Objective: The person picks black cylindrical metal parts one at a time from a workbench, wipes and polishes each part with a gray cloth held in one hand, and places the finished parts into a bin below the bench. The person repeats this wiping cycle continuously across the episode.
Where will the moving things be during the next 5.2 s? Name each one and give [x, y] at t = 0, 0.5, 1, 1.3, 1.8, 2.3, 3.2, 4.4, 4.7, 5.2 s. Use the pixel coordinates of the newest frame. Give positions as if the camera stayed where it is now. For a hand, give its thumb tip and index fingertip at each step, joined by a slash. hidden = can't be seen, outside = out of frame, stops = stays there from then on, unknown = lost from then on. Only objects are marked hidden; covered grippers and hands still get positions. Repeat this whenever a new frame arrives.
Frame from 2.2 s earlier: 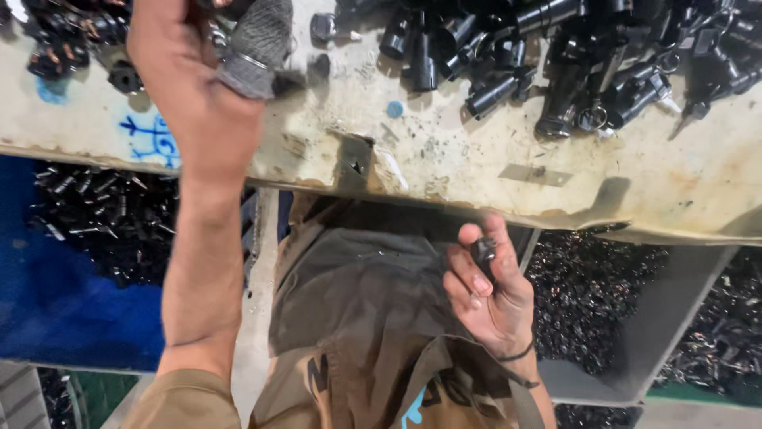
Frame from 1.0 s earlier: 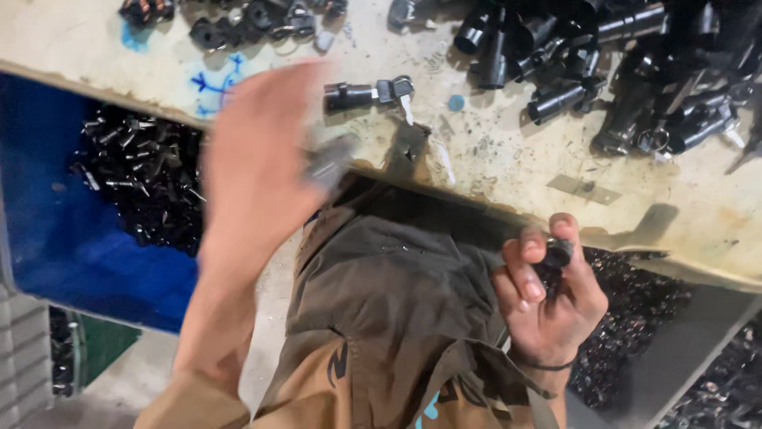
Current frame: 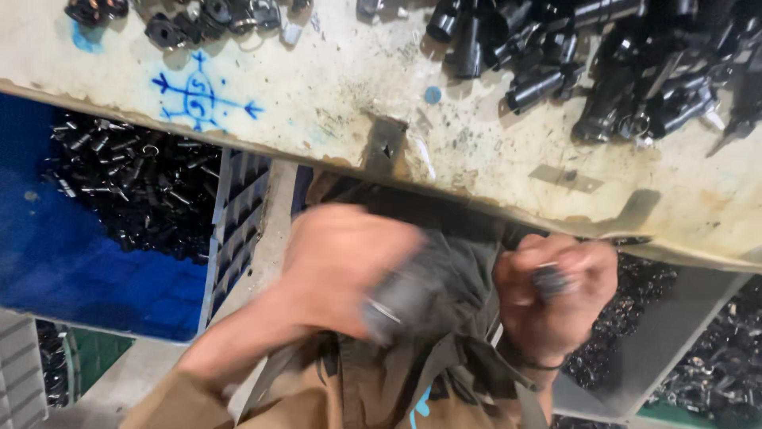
black lock barrel with keys: [467, 50] [473, 56] [414, 228] [463, 270] hidden hidden hidden hidden hidden hidden
black lock barrel with keys: hidden hidden hidden hidden hidden hidden hidden outside [430, 250] [458, 293]
small black round switch cap: [550, 281] [544, 256] [530, 272] [480, 266] hidden hidden hidden hidden hidden hidden
small black round switch cap: hidden hidden hidden hidden hidden [532, 270] [466, 287] hidden hidden hidden
small black round switch cap: hidden hidden hidden hidden hidden hidden hidden [527, 282] [524, 269] [497, 277]
left hand: [413, 305]/[422, 240] [445, 86]/[467, 15] [452, 256]/[439, 215] [473, 312]/[493, 205] [341, 273]/[367, 183] [463, 5]/outside [451, 330]/[498, 232] [393, 55]/outside [466, 272]/[462, 227] [474, 316]/[481, 263]
right hand: [575, 276]/[565, 273] [573, 256]/[556, 245] [560, 282]/[556, 264] [484, 274]/[503, 266] [532, 255]/[526, 255] [562, 281]/[535, 254] [470, 292]/[480, 278] [560, 285]/[511, 269] [552, 286]/[538, 256] [513, 299]/[521, 289]

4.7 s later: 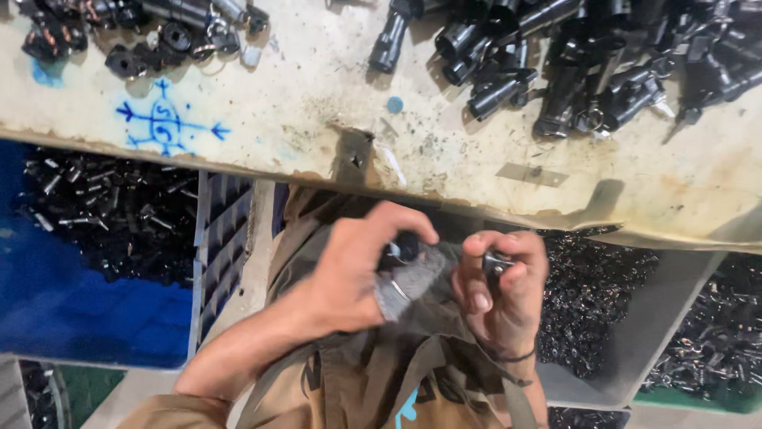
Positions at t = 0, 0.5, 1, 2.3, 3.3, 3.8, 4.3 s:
black lock barrel with keys: [401, 250] [432, 290] hidden hidden hidden hidden hidden
black lock barrel with keys: [388, 43] [388, 43] [388, 43] [450, 297] hidden hidden hidden
small black round switch cap: [495, 262] [469, 272] hidden hidden hidden hidden hidden
small black round switch cap: hidden hidden hidden hidden [485, 260] [497, 286] hidden
left hand: [437, 269]/[430, 225] [449, 312]/[450, 258] [404, 333]/[463, 230] [439, 343]/[482, 226] [422, 15]/outside [436, 251]/[421, 219] [412, 331]/[496, 235]
right hand: [522, 276]/[508, 248] [485, 291]/[493, 282] [418, 308]/[420, 284] [475, 304]/[478, 288] [509, 266]/[480, 240] [526, 307]/[526, 273] [455, 315]/[454, 289]

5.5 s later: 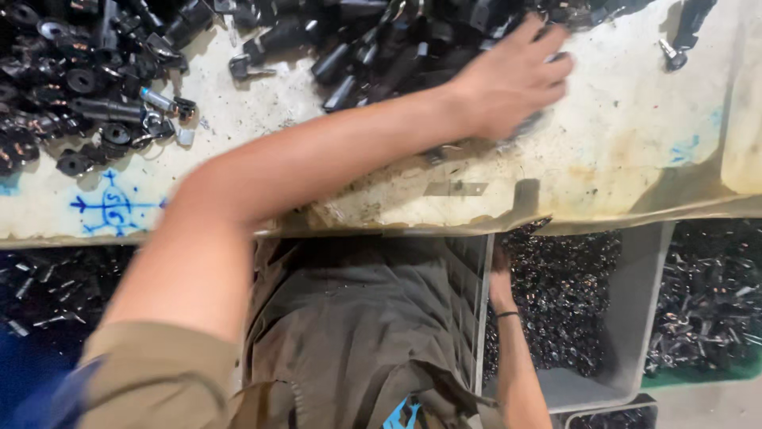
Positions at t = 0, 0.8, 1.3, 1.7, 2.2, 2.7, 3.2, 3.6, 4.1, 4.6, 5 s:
black lock barrel with keys: hidden hidden [464, 93] [355, 238] [312, 152] [427, 313] hidden hidden hidden hidden hidden
black lock barrel with keys: hidden hidden hidden hidden hidden hidden hidden hidden [359, 308] [398, 316] hidden
small black round switch cap: hidden [574, 288] [593, 269] [608, 275] [618, 275] [436, 308] hidden hidden hidden hidden hidden
small black round switch cap: hidden hidden hidden hidden hidden hidden [496, 243] [438, 291] [436, 265] [412, 311] hidden
left hand: [527, 109]/[577, 67] [430, 115]/[436, 97] [461, 104]/[468, 73] [359, 274]/[359, 206] [357, 140]/[344, 131] [424, 359]/[455, 251] [186, 320]/[179, 260] [371, 128]/[355, 96] [392, 308]/[382, 278] [411, 346]/[409, 260] [318, 350]/[350, 248]
right hand: [476, 230]/[484, 196] [599, 260]/[593, 252] [618, 252]/[626, 236] [630, 277]/[649, 261] [624, 280]/[627, 273] [441, 318]/[450, 306] [515, 247]/[492, 238] [457, 280]/[435, 282] [460, 262]/[432, 246] [410, 328]/[428, 309] [400, 298]/[392, 293]

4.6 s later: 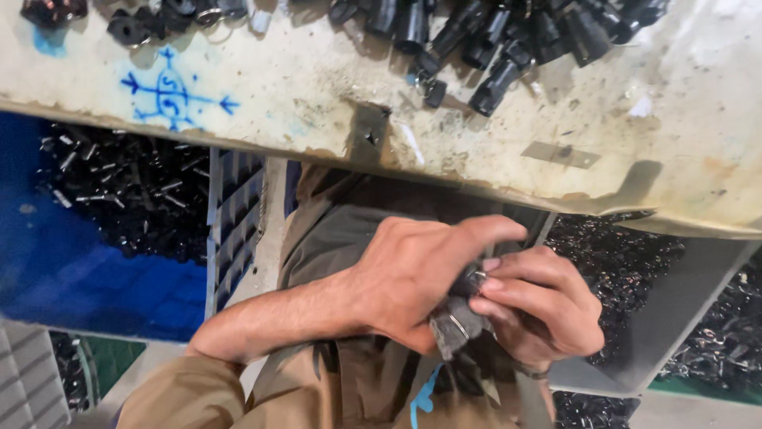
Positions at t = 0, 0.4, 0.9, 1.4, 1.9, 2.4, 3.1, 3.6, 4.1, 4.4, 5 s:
black lock barrel with keys: hidden hidden hidden [453, 252] [455, 218] [465, 234] [472, 274] hidden hidden hidden hidden
black lock barrel with keys: hidden hidden hidden outside outside outside hidden hidden hidden [280, 7] [457, 282]
small black round switch cap: hidden hidden [543, 233] [490, 268] [500, 218] [510, 219] [487, 266] hidden hidden hidden hidden
small black round switch cap: hidden hidden hidden hidden hidden hidden hidden hidden [537, 254] [530, 246] [469, 275]
left hand: [470, 315]/[498, 226] [366, 294]/[425, 195] outside [485, 299]/[492, 191] [492, 258]/[475, 225] [494, 266]/[478, 247] [474, 312]/[512, 212] [395, 294]/[444, 208] [307, 17]/outside [303, 79]/[302, 6] [437, 323]/[505, 199]
right hand: [472, 296]/[500, 282] [480, 267]/[476, 261] [571, 235]/[537, 197] [515, 289]/[525, 257] [506, 255]/[515, 235] [522, 235]/[524, 209] [494, 273]/[511, 266] [495, 228]/[483, 221] [563, 246]/[533, 231] [549, 262]/[545, 247] [469, 287]/[481, 263]

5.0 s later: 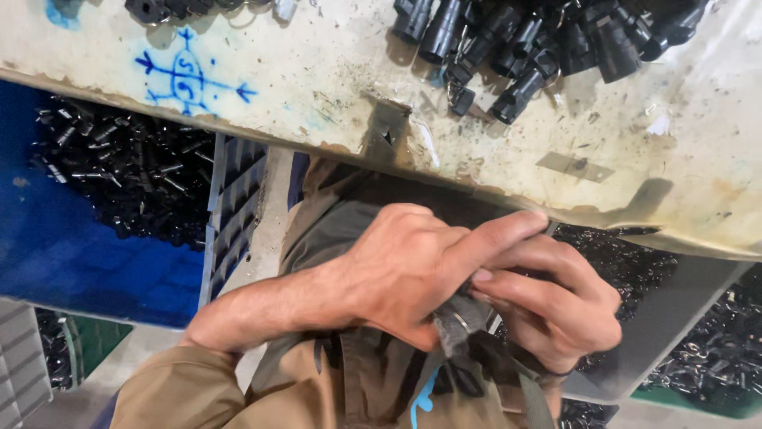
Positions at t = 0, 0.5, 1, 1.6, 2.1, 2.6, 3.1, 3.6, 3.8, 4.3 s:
black lock barrel with keys: hidden outside outside [474, 266] [353, 163] [464, 273] [463, 290] hidden hidden hidden
small black round switch cap: hidden [631, 237] [557, 260] [491, 253] [517, 231] [515, 271] [474, 286] hidden hidden hidden
left hand: [441, 328]/[521, 210] [230, 188]/[210, 108] outside [467, 229]/[497, 208] [402, 147]/[388, 110] [496, 299]/[498, 257] [474, 322]/[518, 211] [313, 265]/[334, 160] [331, 186]/[259, 58] [588, 23]/outside
right hand: [478, 296]/[492, 273] [675, 238]/[667, 207] [570, 271]/[562, 230] [517, 243]/[507, 216] [556, 227]/[517, 205] [551, 294]/[548, 246] [486, 291]/[496, 282] [595, 289]/[604, 263] [617, 238]/[651, 242] [529, 218]/[569, 196]

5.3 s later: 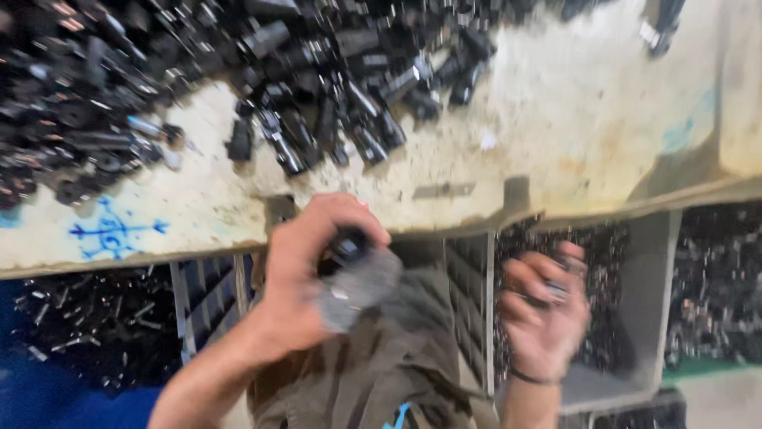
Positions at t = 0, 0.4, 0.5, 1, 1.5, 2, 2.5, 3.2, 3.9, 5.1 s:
black lock barrel with keys: [346, 247] [388, 303] [394, 313] hidden hidden hidden hidden hidden hidden hidden
black lock barrel with keys: [240, 135] [240, 135] [240, 135] [240, 135] [223, 135] [327, 295] hidden hidden hidden hidden
black lock barrel with keys: [287, 153] [287, 153] [287, 153] [287, 153] [287, 153] [287, 153] [287, 153] [285, 144] [368, 315] hidden
small black round switch cap: [564, 263] [438, 296] [412, 313] hidden hidden hidden hidden hidden hidden hidden
small black round switch cap: hidden hidden hidden hidden [425, 258] [414, 299] hidden hidden hidden hidden
small black round switch cap: hidden hidden hidden hidden hidden hidden hidden [409, 266] [387, 305] hidden
left hand: [389, 264]/[371, 239] [408, 340]/[408, 264] [413, 346]/[409, 257] [303, 342]/[309, 251] [239, 145]/[217, 103] [373, 323]/[349, 257] [345, 368]/[370, 250] [288, 163]/[273, 144] [392, 349]/[371, 251] [228, 70]/[223, 45]
right hand: [582, 275]/[574, 260] [442, 311]/[452, 291] [422, 323]/[435, 305] [410, 307]/[400, 270] [439, 261]/[412, 237] [429, 293]/[421, 271] [385, 322]/[377, 307] [425, 270]/[406, 249] [381, 326]/[400, 301] [465, 256]/[431, 229]

